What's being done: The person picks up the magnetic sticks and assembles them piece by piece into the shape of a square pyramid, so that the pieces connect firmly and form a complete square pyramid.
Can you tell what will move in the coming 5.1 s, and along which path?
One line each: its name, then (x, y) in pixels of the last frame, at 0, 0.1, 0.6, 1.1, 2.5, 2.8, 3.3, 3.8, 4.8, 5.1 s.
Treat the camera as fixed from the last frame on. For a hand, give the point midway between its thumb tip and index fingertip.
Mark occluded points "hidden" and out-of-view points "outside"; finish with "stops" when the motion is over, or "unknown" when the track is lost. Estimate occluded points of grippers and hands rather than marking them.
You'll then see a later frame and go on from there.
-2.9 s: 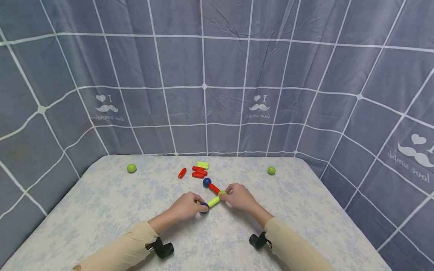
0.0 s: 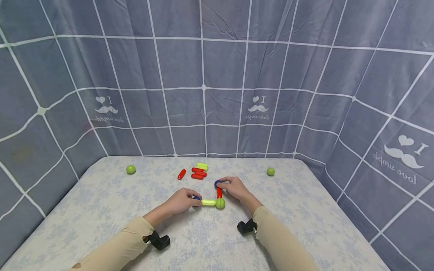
red magnetic stick: (181, 175) (181, 175) (181, 175) (181, 175) (182, 173) (182, 173) (183, 173) (183, 175) (202, 183) (207, 185)
left hand: (200, 202) (201, 202) (199, 199) (196, 194) (177, 174) (179, 177) (177, 179) (177, 179) (196, 185) (201, 186)

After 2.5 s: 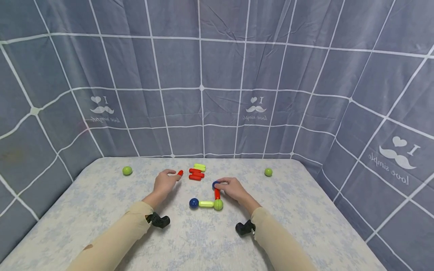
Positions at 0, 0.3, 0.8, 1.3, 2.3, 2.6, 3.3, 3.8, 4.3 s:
red magnetic stick: (180, 174) (180, 173) (180, 174) (181, 176) (200, 184) (205, 186) stops
left hand: (174, 175) (176, 178) (175, 180) (175, 180) (194, 185) (199, 187) stops

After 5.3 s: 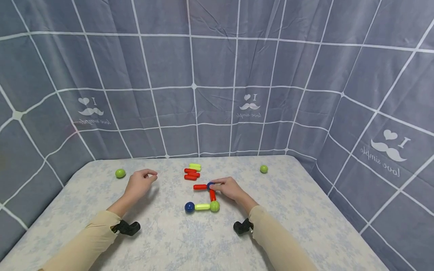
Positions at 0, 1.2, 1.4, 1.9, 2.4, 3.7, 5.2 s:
green magnetic ball: (120, 173) (120, 172) (119, 172) (122, 172) (127, 173) (168, 185) (189, 188)
left hand: (153, 175) (116, 171) (115, 171) (116, 173) (123, 174) (166, 184) (187, 188)

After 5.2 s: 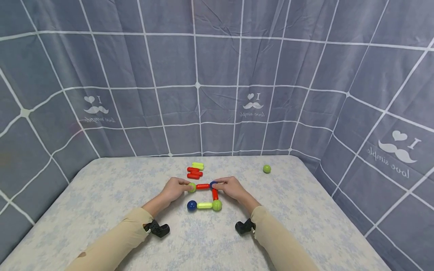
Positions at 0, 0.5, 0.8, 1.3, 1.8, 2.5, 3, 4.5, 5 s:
left hand: (190, 187) (190, 185) (188, 189) (193, 203) (196, 207) (198, 204) (188, 182) (186, 180) (184, 181)

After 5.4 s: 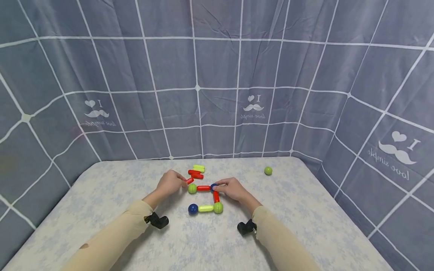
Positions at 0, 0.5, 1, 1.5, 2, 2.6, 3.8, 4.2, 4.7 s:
red magnetic stick: (189, 181) (184, 186) (186, 195) (189, 198) (189, 198) (192, 198) stops
left hand: (184, 185) (181, 191) (183, 199) (186, 202) (183, 202) (187, 201) (185, 189) (189, 176) (194, 176)

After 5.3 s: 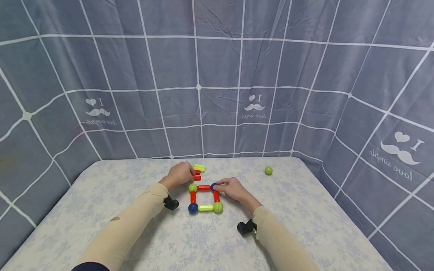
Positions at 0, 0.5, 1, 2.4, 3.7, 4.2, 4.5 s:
magnetic stick and ball assembly: (218, 205) (217, 206) (218, 205) (218, 205) (211, 208) (204, 209) (198, 208)
red magnetic stick: (203, 187) (203, 187) (203, 187) (203, 187) (208, 187) (215, 191) (218, 195)
green magnetic ball: (193, 187) (193, 187) (193, 187) (193, 187) (198, 184) (209, 182) (215, 185)
red magnetic stick: (193, 197) (193, 197) (193, 197) hidden (195, 192) (201, 188) (205, 187)
red magnetic stick: (197, 178) (193, 177) (188, 177) (193, 196) (189, 193) (191, 185) (195, 183)
left hand: (191, 180) (188, 180) (186, 178) (189, 196) (186, 199) (188, 191) (191, 187)
right hand: (212, 187) (212, 187) (211, 187) (211, 187) (215, 192) (220, 200) (219, 206)

